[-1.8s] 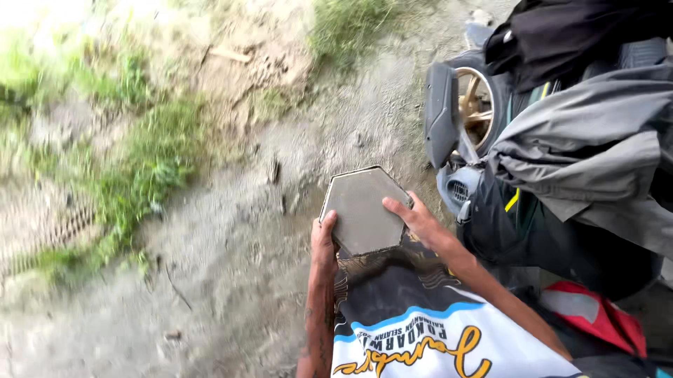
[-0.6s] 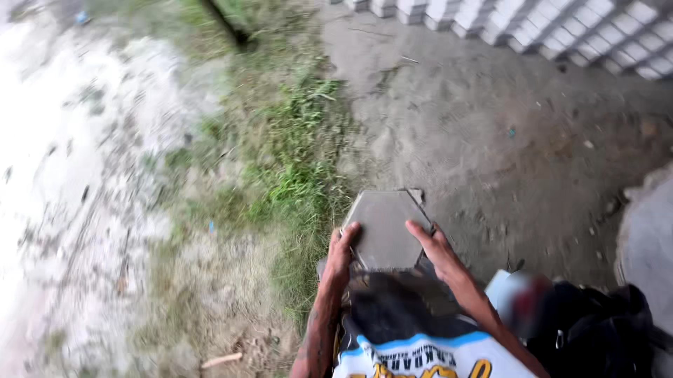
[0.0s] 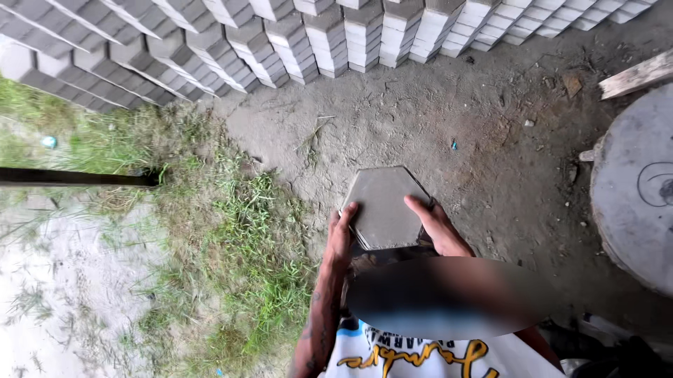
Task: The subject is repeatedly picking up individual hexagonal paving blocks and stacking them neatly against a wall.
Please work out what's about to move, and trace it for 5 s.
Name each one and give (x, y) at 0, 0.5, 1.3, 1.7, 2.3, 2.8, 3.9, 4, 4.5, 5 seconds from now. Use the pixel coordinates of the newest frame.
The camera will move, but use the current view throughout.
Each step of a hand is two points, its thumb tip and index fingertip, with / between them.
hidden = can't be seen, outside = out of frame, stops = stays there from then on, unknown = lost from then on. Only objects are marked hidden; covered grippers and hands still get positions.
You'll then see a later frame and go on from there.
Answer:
gray hexagonal paving block: (386, 207) (369, 65) outside outside outside outside hidden hidden hidden hidden
left hand: (355, 204)/(352, 213) (339, 45)/(338, 68) outside outside/(346, 14) outside outside (422, 69)/(419, 88) (416, 118)/(412, 134) (350, 301)/(346, 303) outside
right hand: (408, 200)/(414, 205) (390, 55)/(399, 70) outside outside outside outside (397, 93)/(399, 101) (380, 136)/(384, 140) (326, 309)/(335, 303) outside

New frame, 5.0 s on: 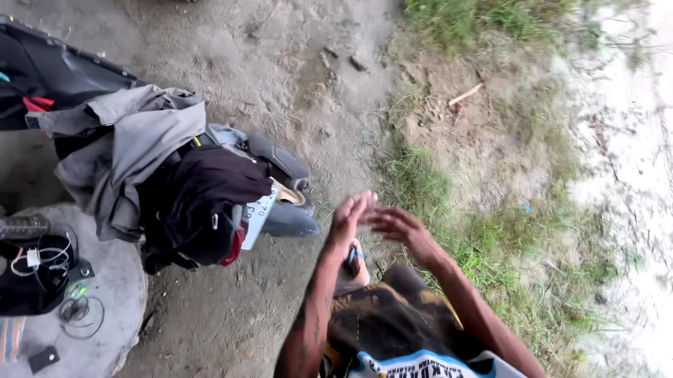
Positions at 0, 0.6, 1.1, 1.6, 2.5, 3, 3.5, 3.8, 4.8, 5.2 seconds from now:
left hand: (362, 203)/(368, 199) (283, 78)/(295, 78) outside outside outside outside outside outside outside outside
right hand: (387, 222)/(378, 217) (315, 56)/(312, 63) outside outside outside outside outside outside outside outside

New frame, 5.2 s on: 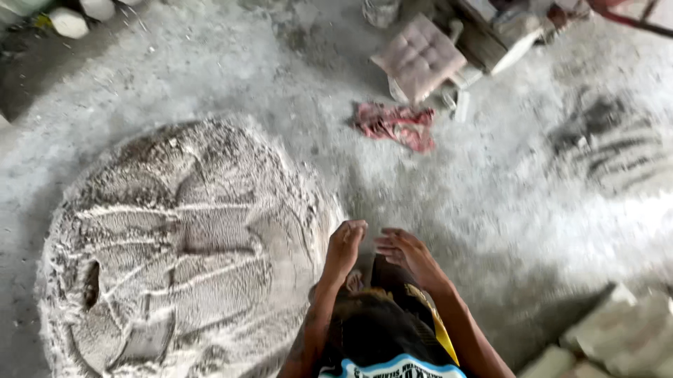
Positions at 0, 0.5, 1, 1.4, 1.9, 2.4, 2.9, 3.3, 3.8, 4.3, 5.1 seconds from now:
gray hexagonal paving block: hidden hidden outside outside outside outside outside outside outside outside (298, 57)
left hand: (354, 227)/(361, 225) (340, 51)/(344, 58) outside outside outside outside outside outside outside outside (310, 5)/(316, 20)
right hand: (392, 233)/(385, 229) (371, 23)/(365, 37) outside outside outside outside outside outside outside outside (270, 9)/(258, 33)

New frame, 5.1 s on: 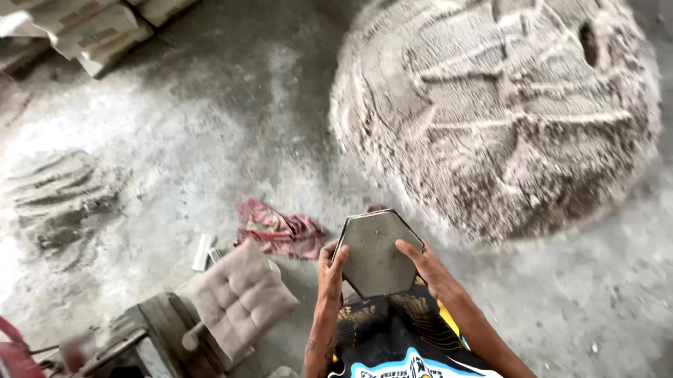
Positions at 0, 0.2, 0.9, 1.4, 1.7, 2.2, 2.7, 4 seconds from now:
gray hexagonal paving block: (377, 253) (359, 193) outside outside outside outside outside outside
left hand: (347, 246)/(342, 242) (323, 189)/(319, 191) outside outside outside outside outside outside
right hand: (403, 242)/(423, 241) (377, 177)/(402, 184) outside outside outside outside outside outside

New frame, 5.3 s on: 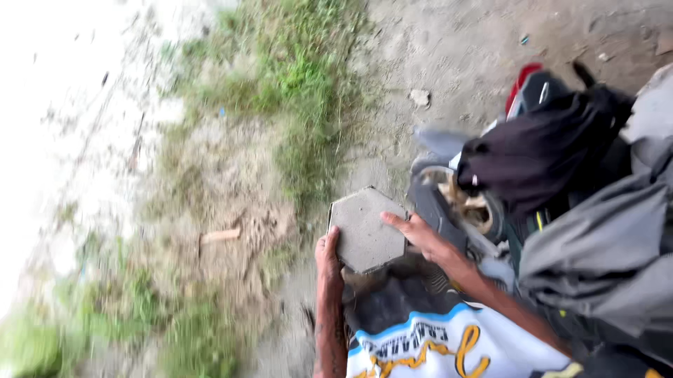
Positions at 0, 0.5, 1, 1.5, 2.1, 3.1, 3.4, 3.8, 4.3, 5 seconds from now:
gray hexagonal paving block: (368, 229) (396, 46) outside outside outside outside outside outside outside hidden
left hand: (335, 232)/(336, 241) (369, 37)/(364, 59) outside outside outside outside outside outside outside outside
right hand: (383, 218)/(404, 218) (415, 56)/(419, 79) outside outside outside outside outside outside outside outside

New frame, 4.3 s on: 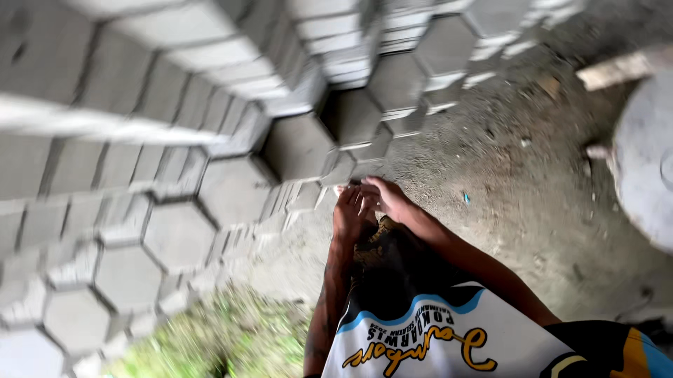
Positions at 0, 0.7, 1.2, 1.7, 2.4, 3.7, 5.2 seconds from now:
left hand: (345, 192)/(354, 187) (597, 346)/(589, 350) outside outside outside outside outside
right hand: (368, 178)/(364, 182) (587, 370)/(576, 354) outside outside outside outside outside

